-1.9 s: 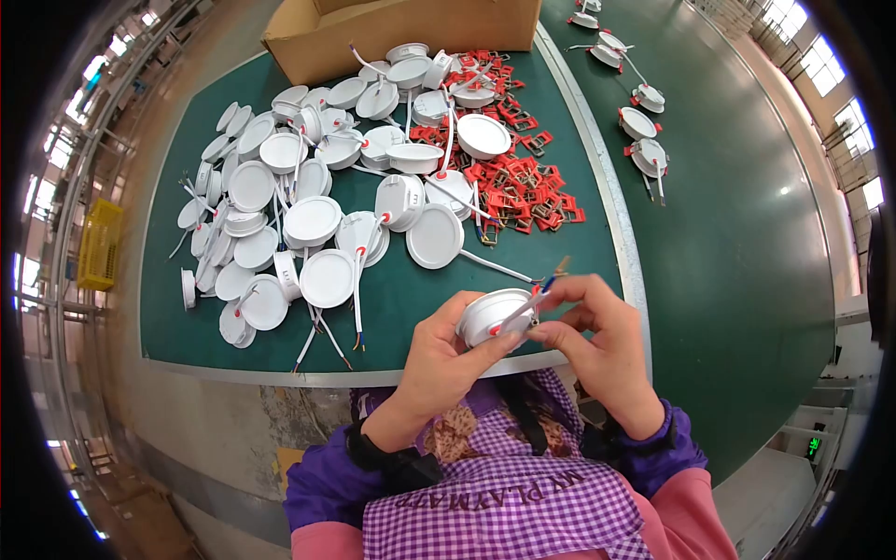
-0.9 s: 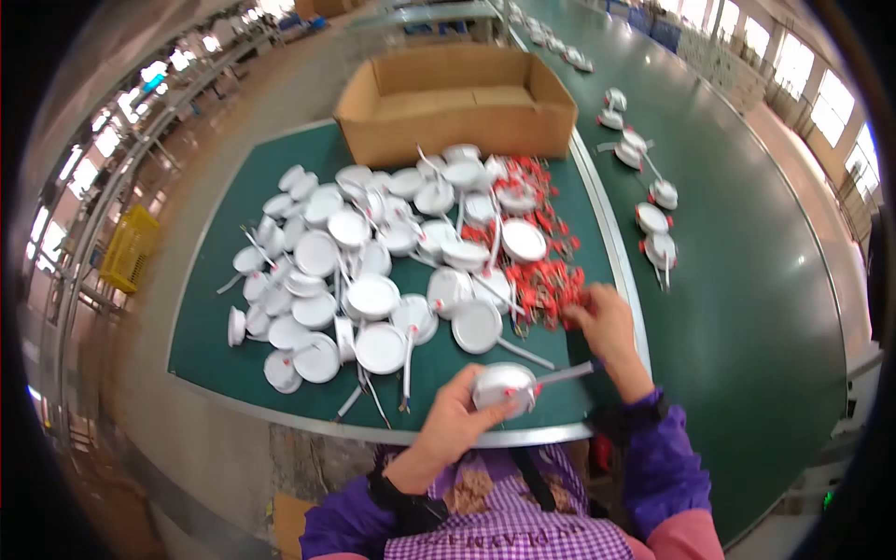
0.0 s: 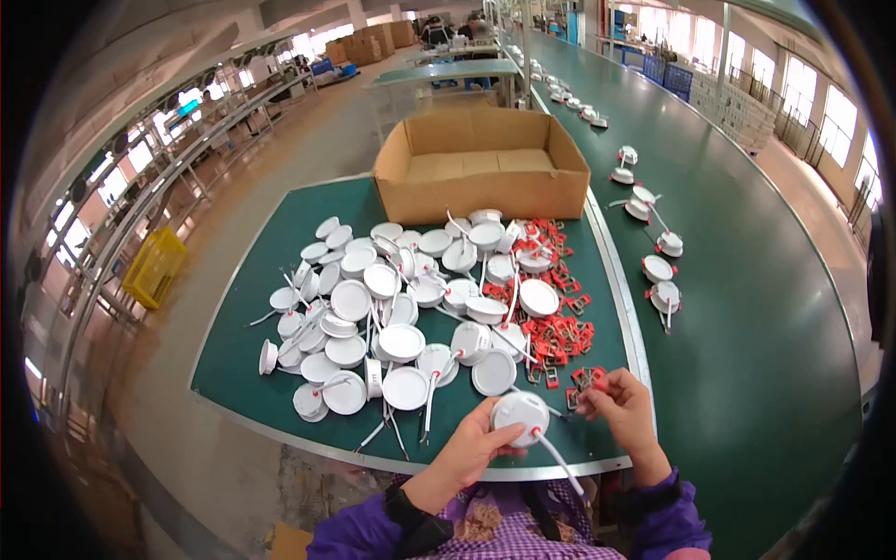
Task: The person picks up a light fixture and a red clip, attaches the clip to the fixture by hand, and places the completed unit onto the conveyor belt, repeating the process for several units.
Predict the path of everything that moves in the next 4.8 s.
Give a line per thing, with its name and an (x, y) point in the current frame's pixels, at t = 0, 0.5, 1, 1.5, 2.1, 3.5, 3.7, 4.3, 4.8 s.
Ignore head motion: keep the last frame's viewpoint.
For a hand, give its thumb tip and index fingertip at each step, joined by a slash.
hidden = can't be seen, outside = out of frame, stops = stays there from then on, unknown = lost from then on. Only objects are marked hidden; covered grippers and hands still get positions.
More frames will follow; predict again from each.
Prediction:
white round light fixture with cable: (521, 417) (540, 407) (542, 407) (540, 409) (548, 420) (681, 330) stops
white round light fixture with cable: (493, 372) (493, 372) (493, 372) (493, 372) (493, 372) (508, 377) (525, 397) (530, 405) (531, 423)
red spring clip: (599, 385) (562, 404) (562, 402) (561, 405) (578, 412) hidden hidden hidden hidden
red spring clip: hidden hidden hidden hidden hidden (580, 371) (566, 376) (553, 393) (555, 410)
left hand: (521, 423)/(521, 402) (541, 430)/(536, 406) (550, 430)/(546, 405) (547, 431)/(545, 407) (559, 447)/(558, 422) (502, 393)/(502, 363) (522, 407)/(521, 384) (534, 418)/(530, 394) (531, 438)/(533, 414)
right hand: (591, 389)/(593, 389) (569, 412)/(573, 402) (568, 421)/(572, 410) (566, 425)/(568, 414) (582, 428)/(588, 403) (584, 379)/(590, 378) (572, 385)/(576, 382) (556, 413)/(560, 404) (557, 425)/(570, 404)

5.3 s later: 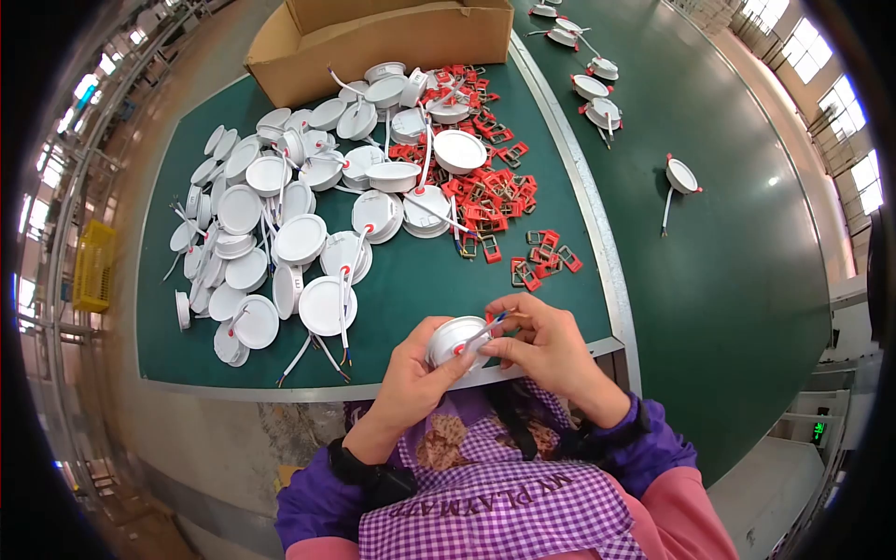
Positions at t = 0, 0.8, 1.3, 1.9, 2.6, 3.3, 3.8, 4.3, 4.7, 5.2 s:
white round light fixture with cable: (459, 344) (442, 330) (440, 335) (438, 346) (649, 214) (642, 158) stops
white round light fixture with cable: (377, 216) (377, 216) (377, 216) (377, 216) (377, 216) (386, 225) (441, 294) (460, 305) (462, 308) (451, 333)
red spring clip: hidden (542, 265) (490, 303) (512, 298) hidden hidden hidden hidden hidden hidden
red spring clip: hidden hidden hidden hidden hidden (537, 264) (540, 251) (490, 286) (495, 285) (484, 303)
left hand: (471, 355)/(468, 326) (456, 333)/(453, 302) (480, 338)/(472, 306) (495, 343)/(492, 313) (410, 254)/(399, 215) (401, 241)/(374, 212) (446, 291)/(434, 270) (477, 309)/(465, 288) (479, 320)/(469, 292) (465, 351)/(454, 318)
right hand: (486, 343)/(493, 310) (552, 278)/(555, 271) (502, 328)/(503, 314) (521, 322)/(524, 299) (671, 224)/(672, 210) (542, 267)/(550, 260) (554, 254)/(557, 248) (511, 315)/(505, 299) (509, 316)/(504, 299) (486, 331)/(486, 290)

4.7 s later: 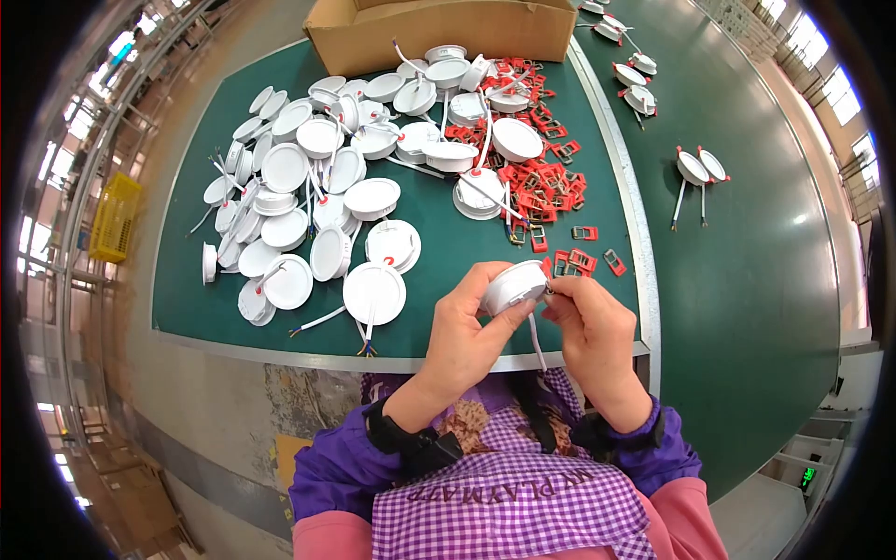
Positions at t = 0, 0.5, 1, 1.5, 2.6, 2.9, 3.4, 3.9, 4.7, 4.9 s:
white round light fixture with cable: (514, 288) (507, 309) (474, 292) (506, 287) (507, 293) (506, 289) (511, 290) (499, 307) (689, 239) (702, 224)
red spring clip: (547, 270) (535, 286) (451, 259) hidden (469, 311) (470, 306) (473, 312) (472, 314) hidden hidden
red spring clip: (615, 262) (615, 262) (614, 261) (616, 272) (540, 279) (542, 270) (540, 271) (548, 283) hidden hidden
left hand: (529, 302)/(521, 274) (512, 332)/(504, 298) (464, 295)/(444, 242) (474, 294)/(458, 268) (515, 310)/(505, 282) (514, 304)/(502, 275) (515, 309)/(505, 284) (516, 319)/(506, 274) (347, 303)/(365, 264) (371, 320)/(398, 273)
right hand: (556, 303)/(555, 285) (534, 314)/(538, 274) (624, 263)/(622, 257) (616, 290)/(619, 278) (548, 300)/(548, 288) (560, 298)/(559, 280) (546, 299)/(548, 290) (545, 307)/(553, 270) (698, 244)/(707, 231) (626, 251)/(624, 244)

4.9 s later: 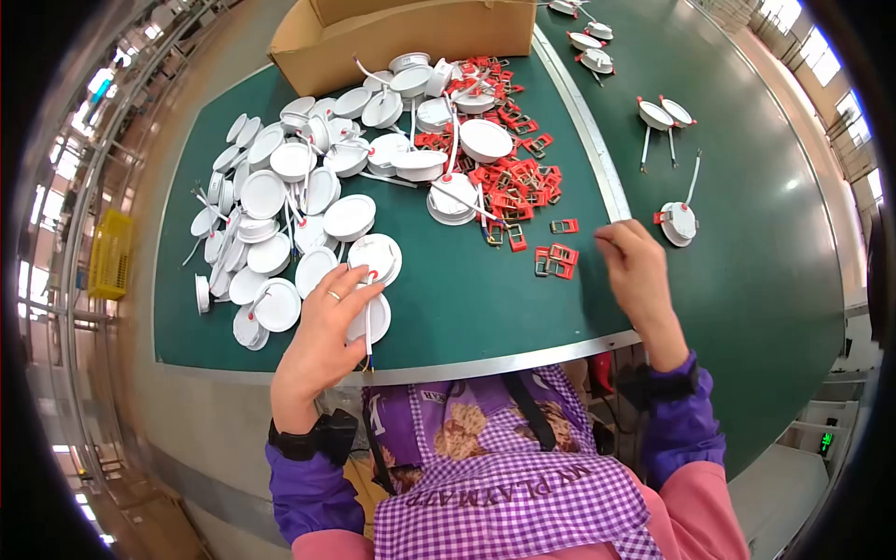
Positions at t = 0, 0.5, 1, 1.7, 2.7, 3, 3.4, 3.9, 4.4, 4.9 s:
white round light fixture with cable: (364, 316) (350, 308) (376, 268) (454, 282) (433, 321) (427, 309) (446, 309) (473, 345) (486, 352) (484, 344)
red spring clip: (564, 225) (553, 227) (560, 209) (493, 266) (467, 297) (464, 293) (485, 308) hidden hidden hidden
red spring clip: hidden hidden hidden hidden hidden hidden (557, 263) (566, 257) (484, 323) (491, 332)
left hand: (357, 335)/(378, 287) (364, 338)/(359, 265) (364, 271)/(390, 231) (475, 294)/(463, 266) (444, 339)/(432, 305) (440, 324)/(426, 290) (453, 321)/(449, 295) (479, 352)/(487, 327) (490, 355)/(495, 345) (505, 364)/(507, 339)
right hand: (605, 241)/(603, 234) (554, 230)/(568, 229) (563, 218)/(570, 216) (506, 291)/(504, 279) (475, 320)/(474, 285) (522, 290)/(532, 270) (551, 269)/(563, 270) (563, 284)/(571, 278) (521, 343)/(504, 328) (521, 357)/(504, 347)

